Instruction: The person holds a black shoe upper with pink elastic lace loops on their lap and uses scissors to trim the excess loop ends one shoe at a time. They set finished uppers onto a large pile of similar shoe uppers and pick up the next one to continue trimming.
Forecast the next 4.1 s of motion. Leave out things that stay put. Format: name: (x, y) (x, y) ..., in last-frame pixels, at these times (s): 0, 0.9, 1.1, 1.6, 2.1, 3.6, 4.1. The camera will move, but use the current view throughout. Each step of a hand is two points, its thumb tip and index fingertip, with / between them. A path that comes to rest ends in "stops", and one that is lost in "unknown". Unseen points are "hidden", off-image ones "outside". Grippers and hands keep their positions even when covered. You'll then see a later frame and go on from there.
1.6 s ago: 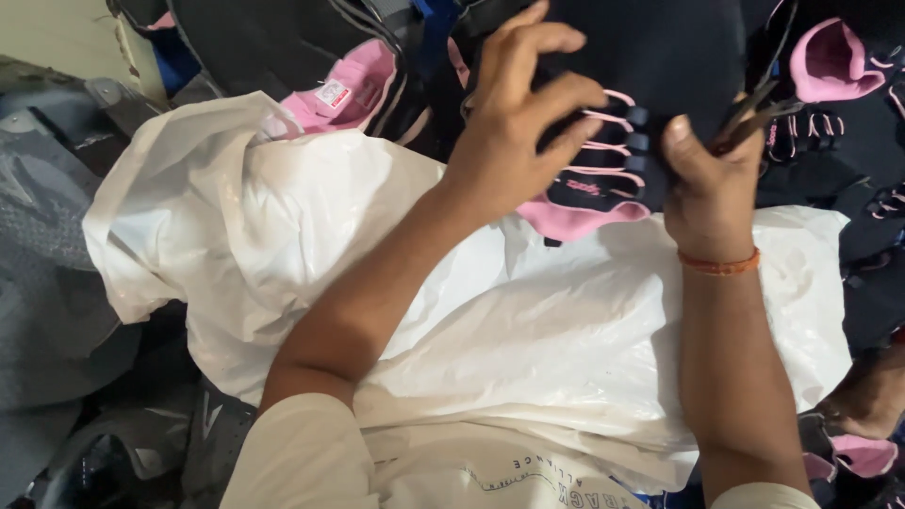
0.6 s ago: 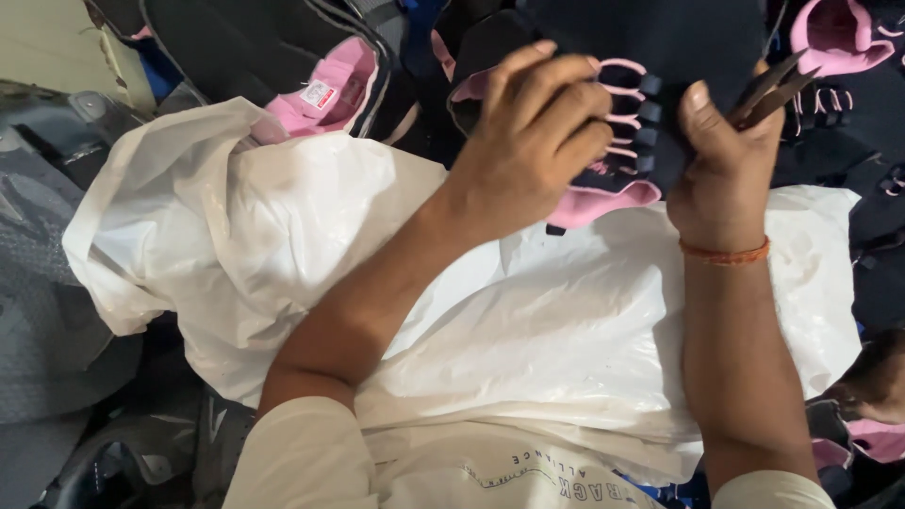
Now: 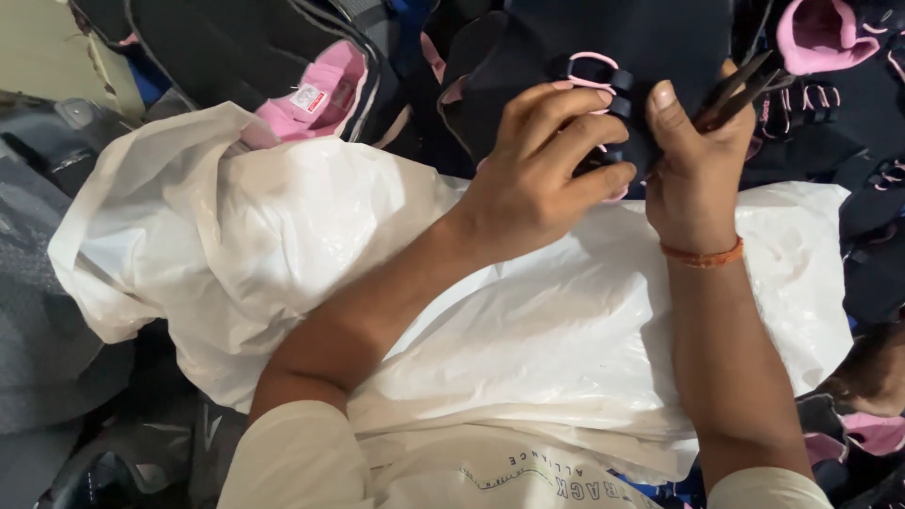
black shoe upper with pink laces: (615, 78) (657, 60) (665, 54) (606, 8) outside (657, 14) (666, 16)
red-handled thread scissors: (738, 93) (781, 103) (790, 108) (707, 101) (632, 116) (749, 92) (754, 89)
left hand: (611, 182)/(623, 169) (597, 145)/(590, 120) (618, 145)/(603, 61) (560, 87)/(555, 35) (581, 85)/(578, 41) (584, 115)/(591, 71) (568, 107)/(497, 10)
right hand: (664, 89)/(690, 58) (731, 78)/(742, 59) (745, 80)/(769, 49) (704, 118)/(712, 97) (600, 135)/(657, 98) (649, 102)/(716, 91) (691, 81)/(691, 101)

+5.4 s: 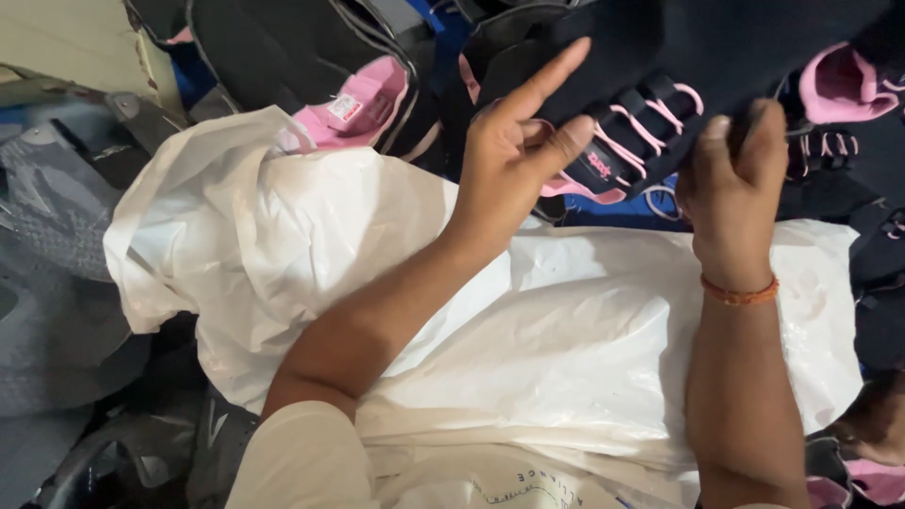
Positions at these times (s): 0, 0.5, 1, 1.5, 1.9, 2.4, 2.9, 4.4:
red-handled thread scissors: (742, 134) (641, 165) (629, 181) (630, 183) (632, 181) (622, 172) (620, 159) (625, 175)
left hand: (592, 130)/(582, 48) (579, 106)/(576, 65) (589, 119)/(589, 83) (589, 121)/(587, 78) (593, 127)/(590, 87) (581, 113)/(577, 64) (580, 114)/(578, 66) (581, 119)/(587, 73)
right hand: (717, 127)/(726, 132) (632, 183)/(675, 146) (604, 201)/(646, 168) (608, 203)/(646, 169) (610, 201)/(645, 163) (601, 186)/(644, 147) (611, 174)/(637, 150) (603, 191)/(639, 159)

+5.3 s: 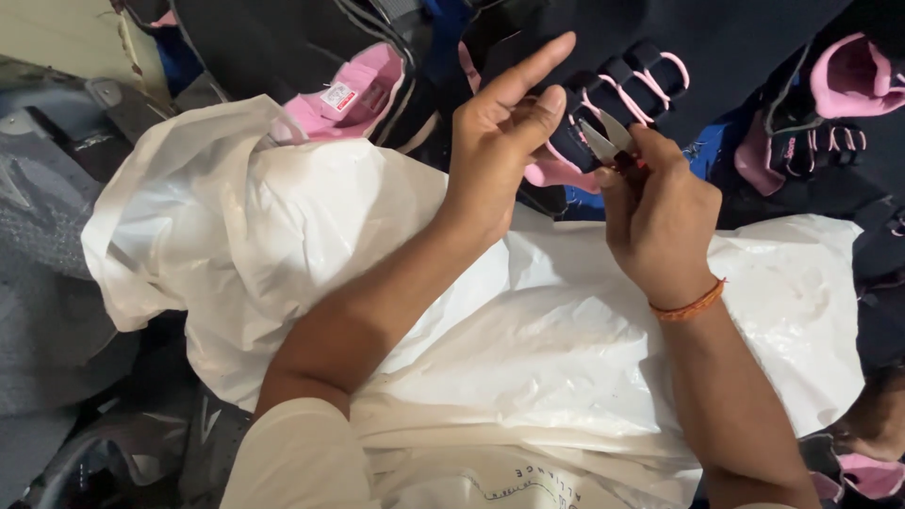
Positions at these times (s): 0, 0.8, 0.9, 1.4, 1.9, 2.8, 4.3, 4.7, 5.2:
black shoe upper with pink laces: (653, 68) (666, 66) (671, 69) (683, 81) (682, 83) (689, 107) (660, 158) (666, 158) (651, 135)
left hand: (569, 96)/(569, 49) (575, 96)/(585, 44) (580, 99)/(590, 45) (571, 119)/(595, 47) (569, 116)/(597, 42) (566, 111)/(557, 67) (603, 155)/(598, 129) (584, 127)/(573, 97) (601, 171)/(609, 133)
right hand: (601, 167)/(643, 133) (596, 180)/(652, 146) (594, 181)/(648, 151) (603, 175)/(634, 155) (599, 183)/(637, 158) (694, 160)/(716, 99) (695, 182)/(702, 101) (701, 181)/(709, 106) (755, 100)/(708, 125)

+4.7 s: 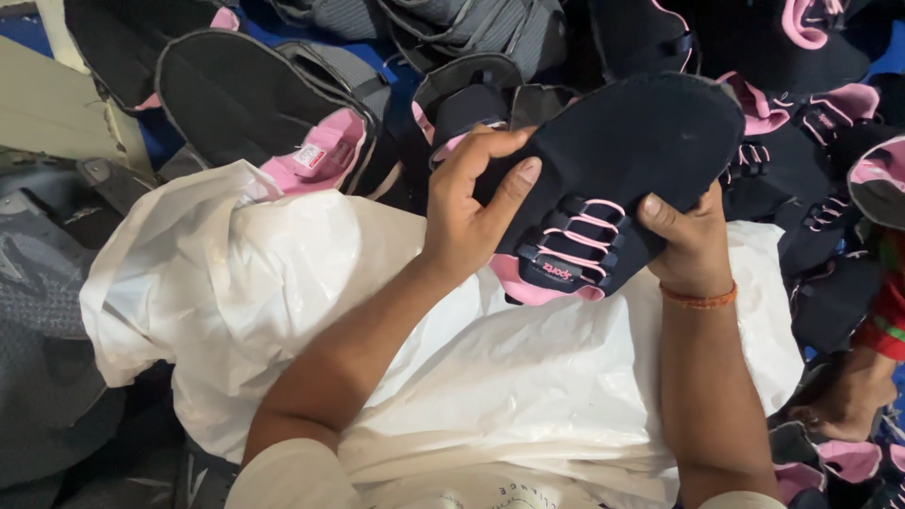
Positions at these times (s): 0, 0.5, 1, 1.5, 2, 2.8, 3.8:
black shoe upper with pink laces: (608, 184) (596, 167) (555, 134) (740, 158) (733, 22) outside hidden
black shoe upper with pink laces: (542, 107) (542, 107) (542, 107) (542, 107) (542, 107) (542, 107) (629, 95)
red-handled thread scissors: hidden hidden (650, 147) (890, 191) (874, 114) outside (748, 130)
left hand: (535, 161)/(523, 136) (556, 200)/(560, 166) (489, 147)/(513, 120) (533, 195)/(530, 190) (531, 208)/(532, 194) (568, 151)/(560, 118) (524, 141)/(536, 99)
right hand: (641, 202)/(639, 139) (678, 133)/(643, 155) (664, 139)/(636, 160) (880, 180)/(863, 193) outside (767, 12)/outside (666, 154)/(692, 90)

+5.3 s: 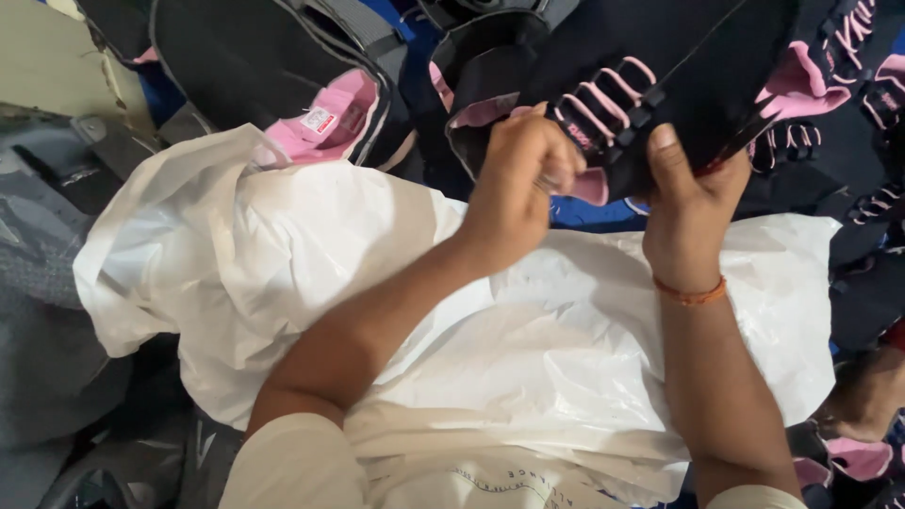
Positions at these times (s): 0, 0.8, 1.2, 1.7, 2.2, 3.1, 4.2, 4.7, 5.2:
black shoe upper with pink laces: (658, 85) (657, 71) (605, 88) (593, 84) (517, 89) (520, 89) (519, 91) (503, 103) (499, 99)
red-handled thread scissors: (724, 156) (792, 154) (726, 181) (731, 129) (592, 168) (602, 171) (596, 159) (604, 148) (611, 136)
left hand: (559, 157)/(556, 164) (554, 153)/(531, 95) (569, 150)/(537, 49) (566, 140)/(545, 75) (515, 121)/(468, 64) (517, 124)/(477, 73) (535, 124)/(490, 66) (524, 128)/(485, 68) (526, 125)/(487, 62)
right hand: (662, 129)/(677, 128) (719, 124)/(721, 123) (641, 161)/(667, 138) (657, 121)/(675, 137) (580, 176)/(613, 161) (578, 181)/(618, 162) (589, 170)/(615, 162) (590, 160)/(621, 145) (605, 153)/(626, 148)

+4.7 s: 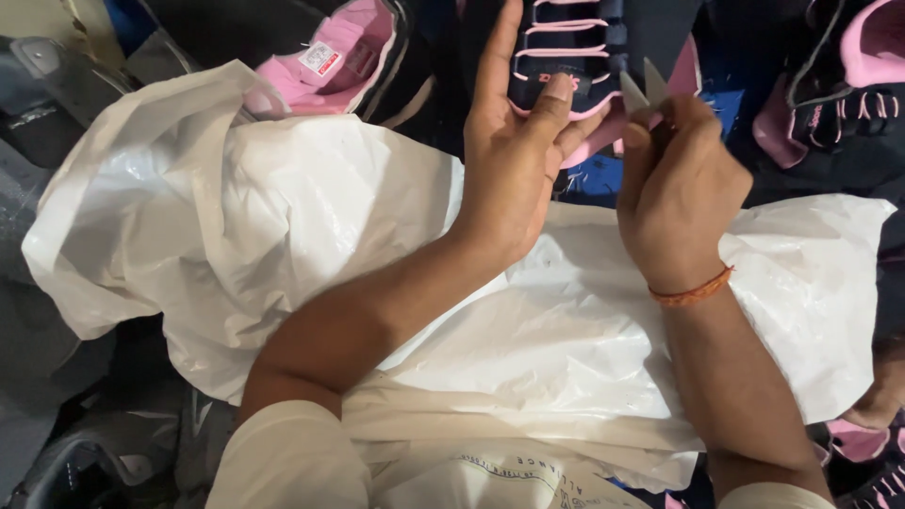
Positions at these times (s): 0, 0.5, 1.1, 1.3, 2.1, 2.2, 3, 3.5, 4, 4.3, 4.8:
black shoe upper with pink laces: (587, 45) (598, 38) (595, 42) (601, 40) (598, 44) (597, 46) (594, 41) (717, 74) (737, 74) (723, 71) (694, 65)
red-handled thread scissors: (651, 110) (661, 96) (783, 74) (714, 94) (646, 118) (644, 118) (648, 109) (819, 140) (842, 143) (827, 150) (842, 130)
left hand: (564, 82)/(520, 4) (571, 78)/outside (563, 77)/outside (567, 77)/(522, 5) (569, 88)/(514, 8) (569, 89)/(516, 8) (573, 85)/(519, 2) (643, 152)/(604, 13) (617, 133)/(605, 37) (607, 128)/(602, 29) (577, 92)/(582, 33)
right hand: (632, 124)/(672, 108) (653, 117)/(677, 112) (755, 114)/(763, 106) (695, 126)/(722, 116) (630, 134)/(664, 125) (628, 133)/(664, 124) (642, 128)/(662, 126) (761, 126)/(822, 79) (805, 114)/(784, 126) (797, 120)/(779, 137) (771, 108)/(786, 113)

